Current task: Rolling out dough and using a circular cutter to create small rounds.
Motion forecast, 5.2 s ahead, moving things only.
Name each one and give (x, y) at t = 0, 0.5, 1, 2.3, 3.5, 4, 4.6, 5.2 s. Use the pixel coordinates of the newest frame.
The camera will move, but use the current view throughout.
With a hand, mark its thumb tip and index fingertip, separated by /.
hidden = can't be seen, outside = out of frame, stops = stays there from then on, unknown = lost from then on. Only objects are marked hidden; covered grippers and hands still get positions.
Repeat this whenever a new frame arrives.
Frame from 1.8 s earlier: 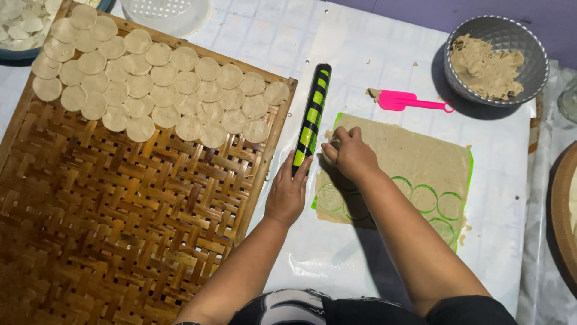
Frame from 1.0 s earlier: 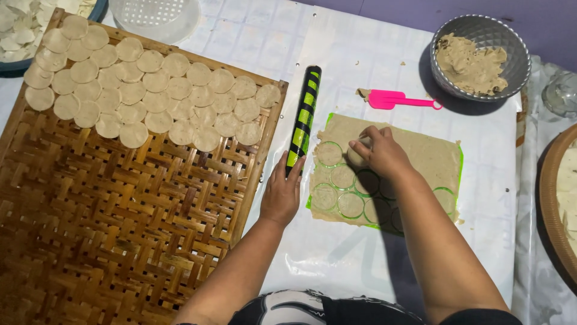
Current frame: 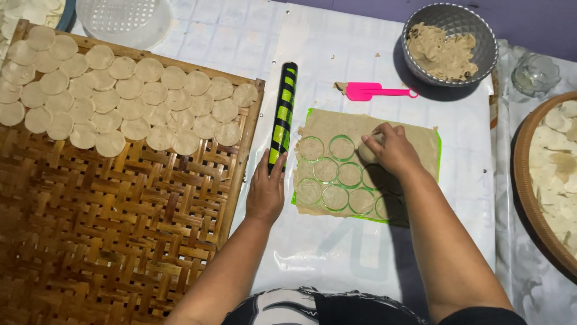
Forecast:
clear plastic ring cutter: (370, 149) (367, 149) (401, 151) (425, 159) (418, 138) (413, 131) (393, 132) (377, 122)
right hand: (364, 139)/(375, 134) (359, 140)/(371, 135) (393, 139)/(405, 136) (419, 145)/(431, 146) (409, 126)/(420, 127) (403, 118)/(416, 117) (383, 124)/(395, 121) (368, 113)/(378, 109)

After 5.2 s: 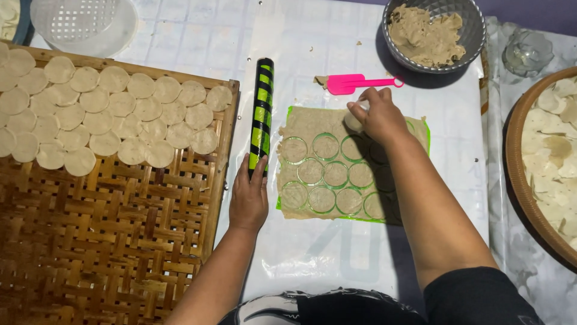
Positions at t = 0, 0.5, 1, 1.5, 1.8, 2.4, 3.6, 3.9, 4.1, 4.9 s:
clear plastic ring cutter: (356, 117) (344, 122) (330, 115) (299, 119) (295, 119) (286, 81) (297, 83) stops
pink spatula: (357, 83) (357, 83) (357, 83) (357, 83) (357, 83) (357, 83) (445, 238) (427, 248) (452, 246) (439, 259)
left hand: (264, 179)/(266, 156) (265, 180)/(266, 157) (265, 179)/(265, 156) (265, 179)/(265, 156) (265, 180)/(265, 156) (268, 181)/(267, 156) (253, 171)/(242, 152) (315, 227)/(306, 200) (330, 246)/(326, 220) (332, 247)/(329, 223)
right hand: (350, 106)/(362, 100) (337, 113)/(348, 108) (325, 103)/(337, 96) (295, 114)/(307, 104) (293, 114)/(306, 105) (292, 63)/(303, 59) (446, 258)/(448, 237) (431, 263)/(429, 245) (455, 262)/(452, 244) (434, 278)/(437, 258)

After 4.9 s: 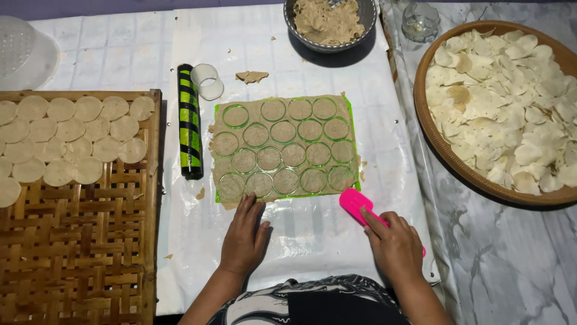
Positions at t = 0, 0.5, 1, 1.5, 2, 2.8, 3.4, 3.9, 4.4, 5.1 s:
pink spatula: (362, 210) (374, 193) (376, 199) (385, 186) (385, 186) (385, 186) (382, 169) (360, 179) (376, 170) (368, 144)
right hand: (366, 231)/(364, 211) (371, 209)/(367, 206) (375, 215)/(378, 215) (343, 190)/(344, 180) (343, 186)/(344, 184) (400, 248)/(403, 249) (396, 190)/(403, 168) (372, 196)/(370, 185) (389, 192)/(382, 171) (383, 162)/(372, 147)

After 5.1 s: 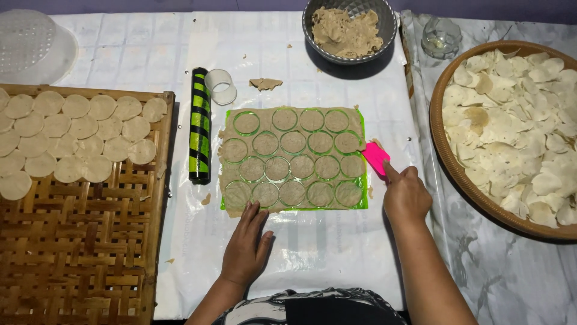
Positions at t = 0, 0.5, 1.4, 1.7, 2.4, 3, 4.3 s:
pink spatula: (380, 161) (377, 130) (369, 130) (358, 106) (290, 75) (303, 79) (315, 94)
right hand: (394, 180)/(383, 163) (393, 152)/(382, 135) (383, 146)/(371, 135) (364, 119)/(365, 109) (308, 83)/(296, 77) (332, 91)/(315, 79) (334, 96)/(329, 91)

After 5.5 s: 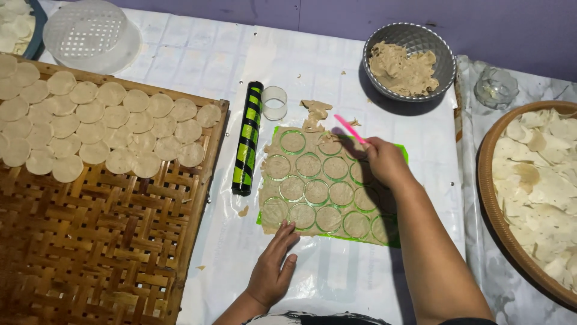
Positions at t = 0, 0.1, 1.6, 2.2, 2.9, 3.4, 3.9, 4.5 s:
pink spatula: (352, 131) (337, 151) (381, 170) (353, 119) (373, 144) (359, 159) (334, 89) (351, 117)
left hand: (296, 253)/(298, 235) (288, 250)/(295, 231) (268, 244)/(267, 222) (269, 242)/(268, 221) stops
right hand: (369, 145)/(369, 142) (355, 160)/(352, 157) (391, 191)/(395, 187) (354, 136)/(358, 133) (368, 161)/(372, 158) (371, 176)/(377, 172) (342, 111)/(338, 109) (365, 131)/(362, 118)

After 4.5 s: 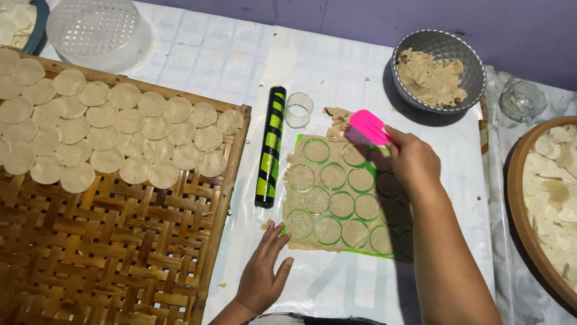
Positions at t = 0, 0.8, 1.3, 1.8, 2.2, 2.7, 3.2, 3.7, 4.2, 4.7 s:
pink spatula: (372, 129) (354, 164) (342, 177) (343, 150) (352, 131) (344, 133) (318, 140) (314, 154) (300, 174) (310, 206)
left hand: (292, 258)/(289, 235) (290, 258)/(287, 234) (290, 257)/(286, 233) (290, 257)/(287, 233) (291, 257)/(286, 234) (291, 257)/(287, 233) (290, 256)/(285, 232) (290, 256)/(285, 232) (285, 248)/(279, 221) (282, 244)/(268, 215)
right hand: (387, 144)/(384, 130) (371, 176)/(366, 165) (361, 183)/(357, 179) (360, 158)/(357, 153) (365, 139)/(363, 138) (366, 145)/(361, 138) (336, 144)/(333, 139) (334, 155)/(328, 150) (318, 179)/(313, 172) (332, 214)/(326, 204)

